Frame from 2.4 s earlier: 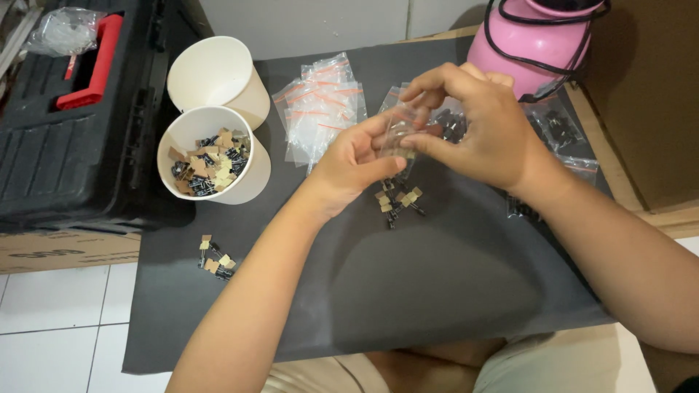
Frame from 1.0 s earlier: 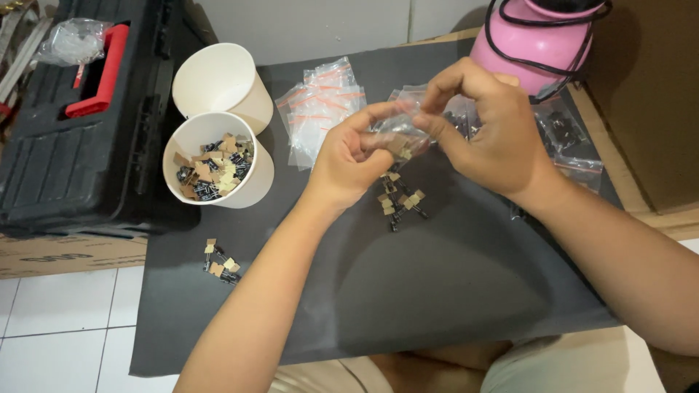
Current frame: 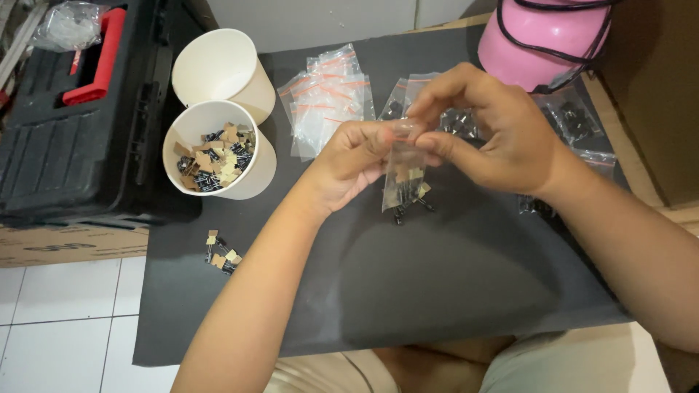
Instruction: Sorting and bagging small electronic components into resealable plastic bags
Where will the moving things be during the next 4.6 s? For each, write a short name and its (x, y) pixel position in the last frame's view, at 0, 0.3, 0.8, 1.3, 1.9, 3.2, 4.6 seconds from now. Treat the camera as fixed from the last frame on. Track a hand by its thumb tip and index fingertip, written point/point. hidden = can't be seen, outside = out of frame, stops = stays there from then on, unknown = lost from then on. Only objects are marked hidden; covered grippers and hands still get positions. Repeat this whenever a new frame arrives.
clear zip bag with red seal: (404, 164) (390, 138) (369, 122) (369, 125) (368, 127) (365, 128) (397, 150)
black capacitor with paper tab: (397, 176) (397, 176) (397, 176) (397, 176) (404, 179) hidden (404, 155)
left hand: (387, 136)/(424, 134) (376, 108)/(414, 106) (341, 84)/(386, 78) (340, 83)/(390, 94) (340, 84)/(386, 94) (344, 83)/(386, 108) (397, 125)/(415, 156)
right hand: (421, 138)/(421, 108) (429, 111)/(435, 69) (402, 179)/(388, 166) (408, 183)/(397, 169) (414, 176)/(403, 175) (426, 124)/(417, 125) (408, 135)/(401, 121)

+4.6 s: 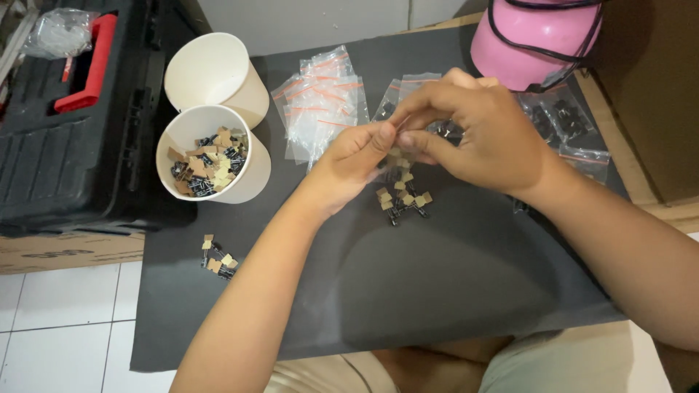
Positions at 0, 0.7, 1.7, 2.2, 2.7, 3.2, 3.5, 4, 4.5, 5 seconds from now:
clear zip bag with red seal: (391, 151) (395, 138) (387, 147) (407, 135) (408, 116) (410, 115) (409, 118) (393, 155) (373, 131) (373, 129)
black capacitor with paper tab: (398, 155) (393, 140) hidden hidden hidden hidden hidden hidden hidden hidden
left hand: (390, 126)/(410, 156) (380, 143)/(411, 107) (383, 126)/(404, 127) (397, 132)/(414, 102) (402, 134)/(412, 96) (402, 133)/(411, 99) (374, 113)/(416, 124) (371, 138)/(419, 134) (349, 99)/(392, 104) (346, 95)/(389, 99)
right hand: (402, 136)/(394, 121) (407, 125)/(401, 87) (405, 132)/(382, 101) (421, 104)/(400, 69) (429, 92)/(426, 42) (435, 85)/(433, 37) (436, 81)/(439, 27) (416, 124)/(407, 73) (406, 166)/(395, 151) (410, 182)/(407, 175)

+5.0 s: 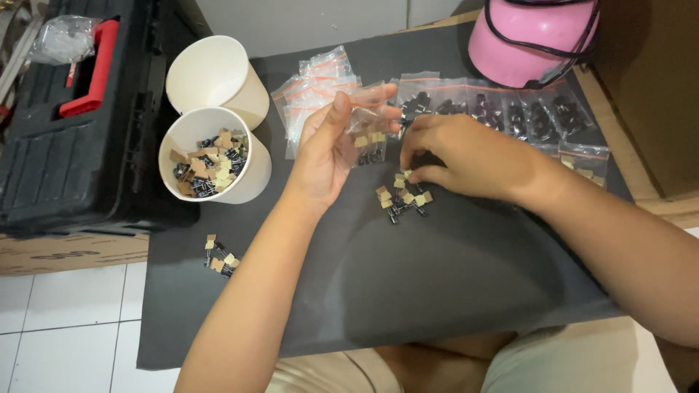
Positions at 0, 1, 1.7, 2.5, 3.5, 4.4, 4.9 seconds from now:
clear zip bag with red seal: (369, 128) (359, 123) (394, 136) (398, 150) (405, 137) stops
black capacitor with paper tab: (406, 177) hidden (418, 89) (404, 140) hidden hidden hidden
left hand: (342, 95)/(385, 98) (322, 86)/(380, 88) (375, 113)/(418, 116) (393, 126)/(424, 131) (398, 135)/(417, 100) (400, 153)/(412, 91) (397, 148)/(413, 103)
right hand: (409, 180)/(405, 173) (430, 112)/(410, 110) (430, 78)/(437, 64) (404, 132)/(399, 125) (399, 131)/(399, 111) (400, 139)/(406, 121) (399, 122)/(416, 111)

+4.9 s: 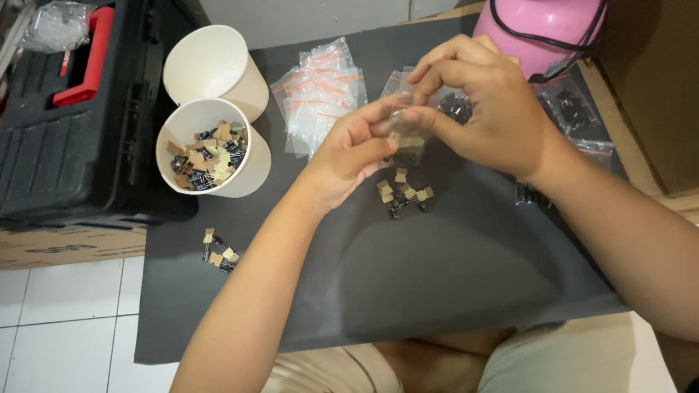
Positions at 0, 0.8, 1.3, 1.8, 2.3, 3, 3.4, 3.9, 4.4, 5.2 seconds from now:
clear zip bag with red seal: (407, 131) (409, 134) (416, 133) (425, 99) (430, 93) (426, 107) (424, 111) (403, 142) (384, 128) (369, 113)
left hand: (400, 142)/(416, 96) (396, 163)/(420, 102) (412, 158)/(427, 109) (401, 127)/(401, 84) (404, 131)/(385, 101) (410, 131)/(415, 144) (408, 129)/(365, 152) (388, 127)/(421, 110) (365, 110)/(407, 94) (341, 85)/(394, 79)
right hand: (402, 115)/(420, 104) (397, 121)/(416, 116) (405, 104)/(423, 105) (426, 71)/(442, 77) (434, 61)/(448, 67) (424, 80)/(442, 81) (423, 82)/(441, 83) (406, 131)/(418, 124) (428, 79)/(440, 86) (416, 172)/(417, 177)

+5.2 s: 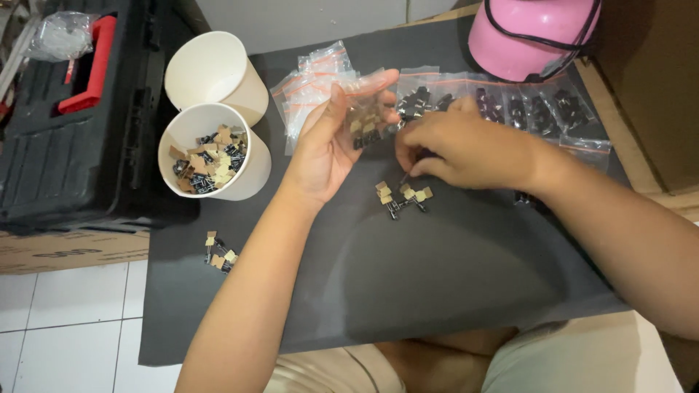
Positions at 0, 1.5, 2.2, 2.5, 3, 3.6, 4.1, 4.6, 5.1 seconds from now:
clear zip bag with red seal: (366, 114) (394, 140) (383, 131) (382, 138) (403, 111) (386, 96) (384, 93) (402, 76) (413, 68)
black capacitor with paper tab: (405, 177) (396, 128) (380, 137) (373, 141) (374, 127) (375, 110) (370, 109) (385, 89) (400, 76)
left hand: (337, 86)/(391, 79) (386, 119)/(423, 133) (364, 104)/(421, 100) (369, 102)/(419, 101) (401, 129)/(400, 129) (394, 121)/(399, 93) (382, 122)/(385, 97) (389, 120)/(383, 91) (397, 124)/(389, 94)
right hand: (414, 172)/(415, 176) (395, 122)/(399, 105) (395, 136)/(383, 90) (403, 127)/(380, 93) (420, 87)/(411, 53) (411, 117)/(421, 35) (405, 133)/(404, 51) (416, 114)/(426, 31) (410, 122)/(422, 32)

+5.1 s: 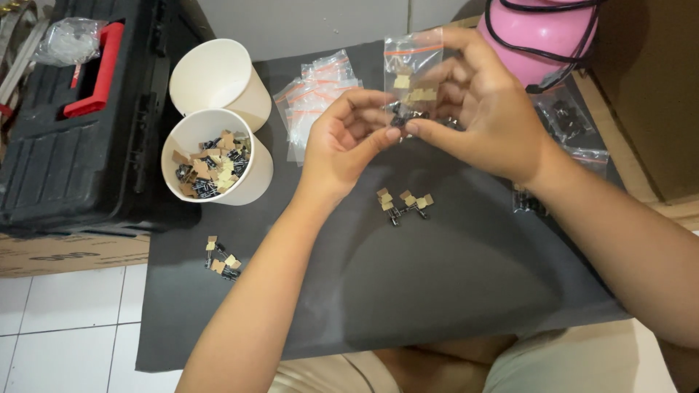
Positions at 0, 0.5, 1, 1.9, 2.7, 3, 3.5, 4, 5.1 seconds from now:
clear zip bag with red seal: (414, 79) (410, 82) (413, 105) (404, 112) (408, 80) (396, 96) (380, 140) (380, 139) (367, 127)
left hand: (398, 132)/(390, 103) (394, 126)/(391, 111) (403, 132)/(399, 121) (386, 140)/(388, 126) (384, 116)/(381, 111) (378, 113)/(387, 94) (346, 115)/(394, 79) (355, 121)/(395, 91) (343, 103)/(387, 84)
right hand: (410, 130)/(423, 45) (409, 125)/(422, 47) (416, 103)/(431, 95) (415, 102)/(421, 101) (409, 128)/(423, 109) (405, 143)/(416, 113) (404, 174)/(401, 146) (401, 175)/(388, 146) (433, 208)/(430, 199)

